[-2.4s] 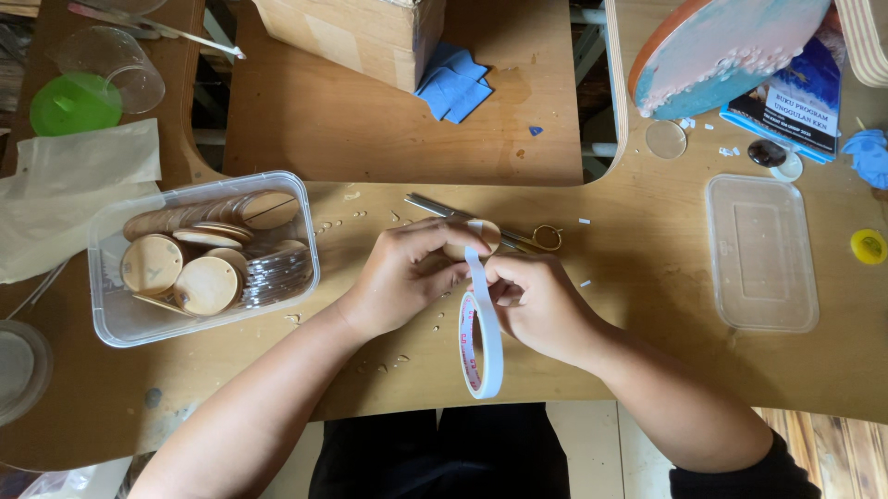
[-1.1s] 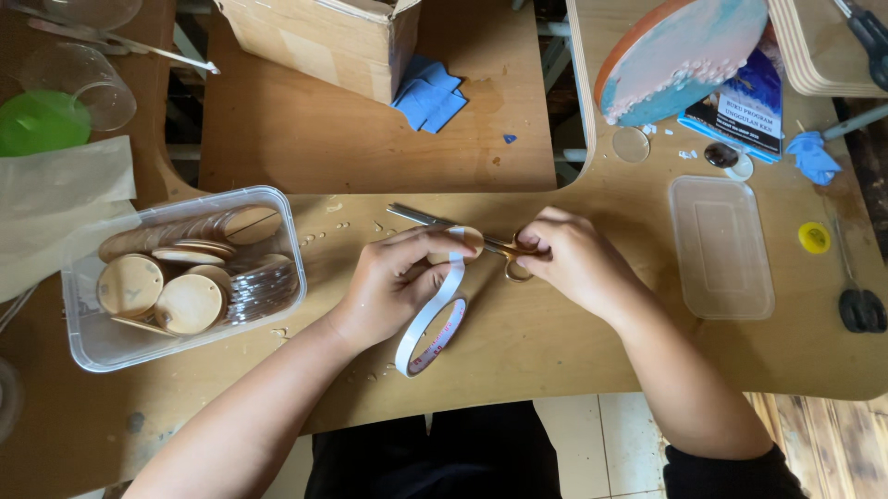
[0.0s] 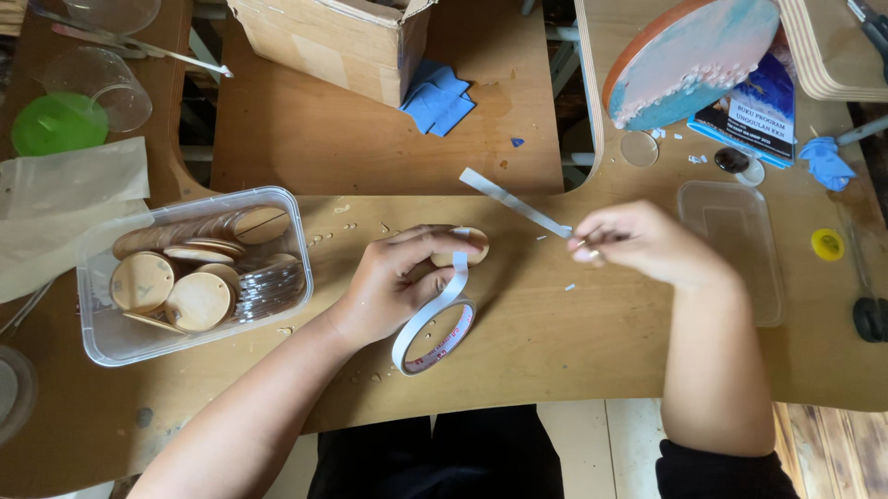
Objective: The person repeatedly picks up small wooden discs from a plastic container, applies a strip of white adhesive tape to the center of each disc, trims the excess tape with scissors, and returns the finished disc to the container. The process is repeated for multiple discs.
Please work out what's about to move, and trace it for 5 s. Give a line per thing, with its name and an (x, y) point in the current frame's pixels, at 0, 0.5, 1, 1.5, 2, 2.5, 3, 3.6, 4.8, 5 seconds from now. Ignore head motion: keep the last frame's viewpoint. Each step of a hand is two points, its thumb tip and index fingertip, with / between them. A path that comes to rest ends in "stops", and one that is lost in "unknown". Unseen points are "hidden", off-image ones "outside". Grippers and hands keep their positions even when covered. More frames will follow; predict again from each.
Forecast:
roll of white tape: (433, 335) (446, 344) (434, 339) (436, 346) (439, 343) (441, 348) (450, 356) stops
gold-handled scissors: (552, 226) (619, 296) (598, 297) (593, 295) (592, 295) (590, 295) (587, 295) stops
small wooden disc: (465, 245) (461, 245) (465, 249) (471, 258) (470, 260) (472, 260) (476, 271) stops
left hand: (460, 264)/(483, 244) (458, 271)/(475, 254) (465, 271)/(477, 257) (469, 288)/(480, 273) (466, 287)/(481, 269) (466, 298)/(483, 268) (471, 308)/(489, 281) (469, 304)/(488, 280) (459, 295)/(472, 296) (462, 295)/(470, 295)
right hand: (584, 255)/(571, 247) (682, 331)/(655, 306) (660, 332)/(635, 312) (653, 326)/(627, 311) (649, 327)/(626, 308) (653, 322)/(627, 307) (647, 313)/(631, 308) (640, 295)/(633, 306) (623, 289)/(624, 303) (630, 287)/(627, 303)

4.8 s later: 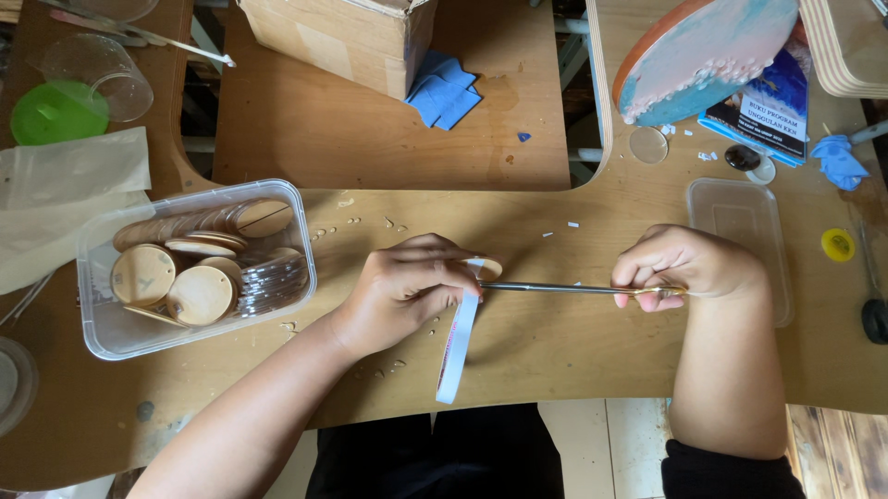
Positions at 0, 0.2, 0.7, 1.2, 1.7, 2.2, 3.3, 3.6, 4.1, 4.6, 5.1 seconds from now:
roll of white tape: (455, 352) (454, 352) (442, 328) (441, 330) (443, 329) (444, 327) (539, 303) (486, 315) (479, 316) stops
gold-handled scissors: (590, 288) (590, 288) (594, 295) (516, 246) (508, 244) (500, 246) stops
small wooden disc: (479, 266) (479, 266) (467, 246) (459, 236) (458, 236) (458, 235) (432, 194) (437, 207) (471, 240) (473, 250) (468, 240)
left hand: (466, 293)/(479, 294) (469, 293)/(476, 293) (461, 272)/(462, 274) (462, 262)/(460, 257) (463, 259)/(460, 251) (466, 257)/(461, 249) (465, 270)/(440, 178) (419, 219)/(434, 172) (455, 248)/(463, 224) (460, 253)/(474, 234) (460, 241)/(472, 222)
right hand: (630, 287)/(631, 302) (637, 286)/(634, 303) (644, 325)/(625, 311) (549, 274)/(541, 256) (536, 267)/(530, 254) (472, 316)/(469, 283) (540, 262)/(545, 273) (506, 278)/(503, 283) (518, 247)/(516, 247) (501, 265)/(472, 233) (504, 289)/(470, 270)

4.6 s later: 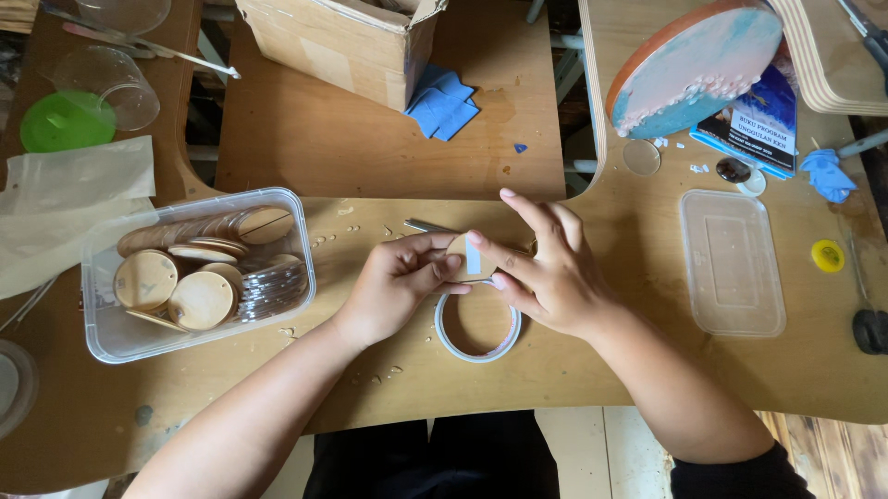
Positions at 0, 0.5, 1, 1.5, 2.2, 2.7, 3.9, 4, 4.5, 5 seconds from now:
small wooden disc: (472, 256) (466, 246) (469, 252) (467, 250) (469, 254) (470, 254) (481, 260) (484, 258) (482, 266) (491, 279)
left hand: (459, 259)/(473, 240) (459, 247)/(471, 229) (460, 254)/(472, 235) (456, 252)/(469, 232) (460, 256)/(475, 234) (456, 257)/(468, 238) (458, 256)/(475, 241) (459, 260)/(475, 246) (458, 260)/(466, 235) (498, 317)/(502, 255)
right hand: (499, 270)/(471, 239) (501, 295)/(468, 275) (505, 295)/(470, 280) (514, 297)/(478, 275) (501, 277)/(463, 245) (505, 269)/(473, 225) (509, 261)/(506, 239) (509, 257)/(506, 238) (506, 276)/(505, 246) (489, 303)/(490, 257)

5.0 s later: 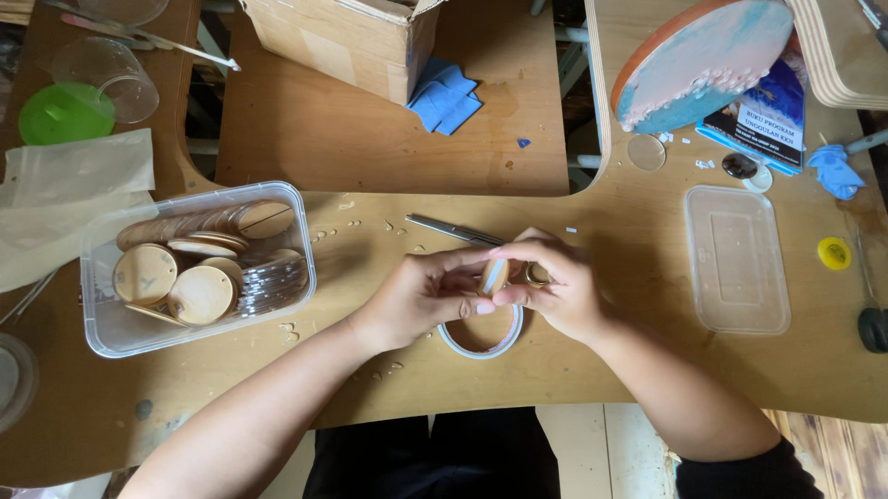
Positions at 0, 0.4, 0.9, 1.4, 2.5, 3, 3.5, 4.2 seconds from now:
small wooden disc: (265, 219) (265, 219) (265, 219) (265, 219) (265, 219) (265, 219) (268, 221) (344, 235)
left hand: (501, 313)/(505, 250) (486, 281)/(509, 253) (476, 279)/(502, 259) (476, 282)/(499, 265) (249, 250)/(248, 223) (270, 258)/(258, 270) (259, 221)/(249, 206) (315, 227)/(320, 214)
right hand: (491, 298)/(493, 252) (495, 271)/(497, 240) (514, 248)/(503, 246) (512, 251)/(506, 246) (571, 187)/(555, 183) (562, 192)/(547, 187) (508, 251)/(506, 248) (503, 263)/(503, 268)

